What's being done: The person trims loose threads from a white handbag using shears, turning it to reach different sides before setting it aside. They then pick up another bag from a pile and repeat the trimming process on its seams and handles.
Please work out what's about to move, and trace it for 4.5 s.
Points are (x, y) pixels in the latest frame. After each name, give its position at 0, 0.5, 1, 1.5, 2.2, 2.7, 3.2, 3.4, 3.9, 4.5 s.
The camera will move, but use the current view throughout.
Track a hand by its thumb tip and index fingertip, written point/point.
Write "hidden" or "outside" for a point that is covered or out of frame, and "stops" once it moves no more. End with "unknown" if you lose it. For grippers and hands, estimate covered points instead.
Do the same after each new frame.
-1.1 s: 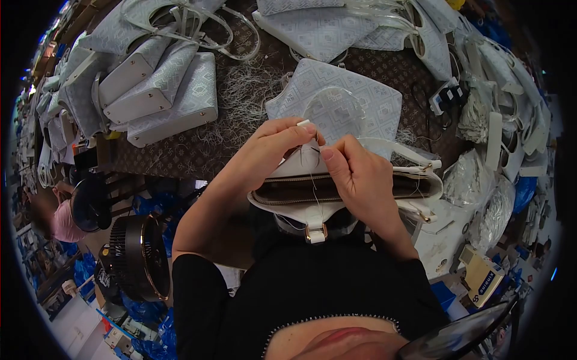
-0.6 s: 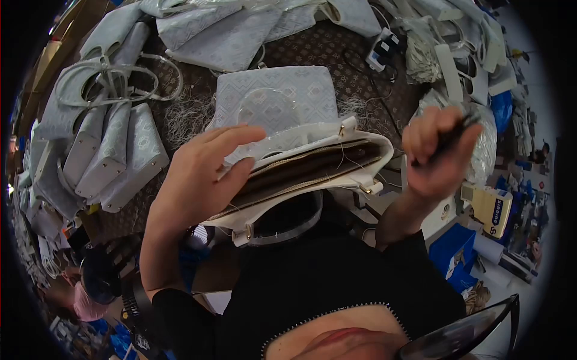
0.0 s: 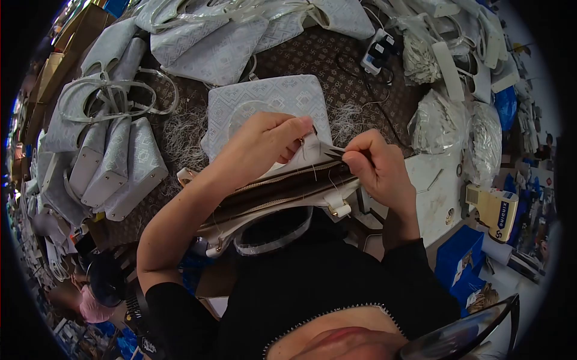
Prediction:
white handbag with open gold zipper: (279, 187) (275, 185) (271, 183) (269, 184) (265, 178) (267, 165) (265, 164) (266, 163) (265, 163) (251, 171)
small black thread shears: (339, 154) (326, 147) (324, 145) (322, 145) (358, 126) (354, 199) (345, 197) (344, 194) (337, 190) (345, 175)
left hand: (307, 117)/(304, 142) (303, 116)/(301, 139) (301, 114)/(299, 138) (301, 113)/(298, 139) (327, 181)/(349, 202) (338, 206)/(345, 197) (335, 201)/(340, 201) (334, 200)/(340, 200) (334, 198)/(338, 196) (324, 242)/(316, 223)
right hand: (349, 154)/(354, 150) (331, 149)/(340, 143) (328, 145)/(335, 145) (329, 143)/(334, 142) (336, 126)/(341, 105) (361, 200)/(359, 195) (349, 202)/(346, 193) (347, 199)/(347, 191) (342, 183)/(346, 203) (325, 192)/(323, 163)

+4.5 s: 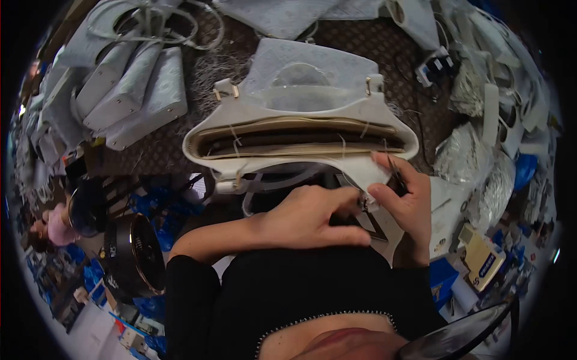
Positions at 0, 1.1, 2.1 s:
white handbag with open gold zipper: (300, 138) (284, 134) (285, 142)
small black thread shears: (396, 176) (281, 207) (263, 197)
left hand: (359, 238)/(350, 215) (254, 201)/(264, 183) (257, 207)/(265, 193)
right hand: (371, 187)/(377, 156) (291, 210)/(288, 226) (267, 198)/(271, 218)

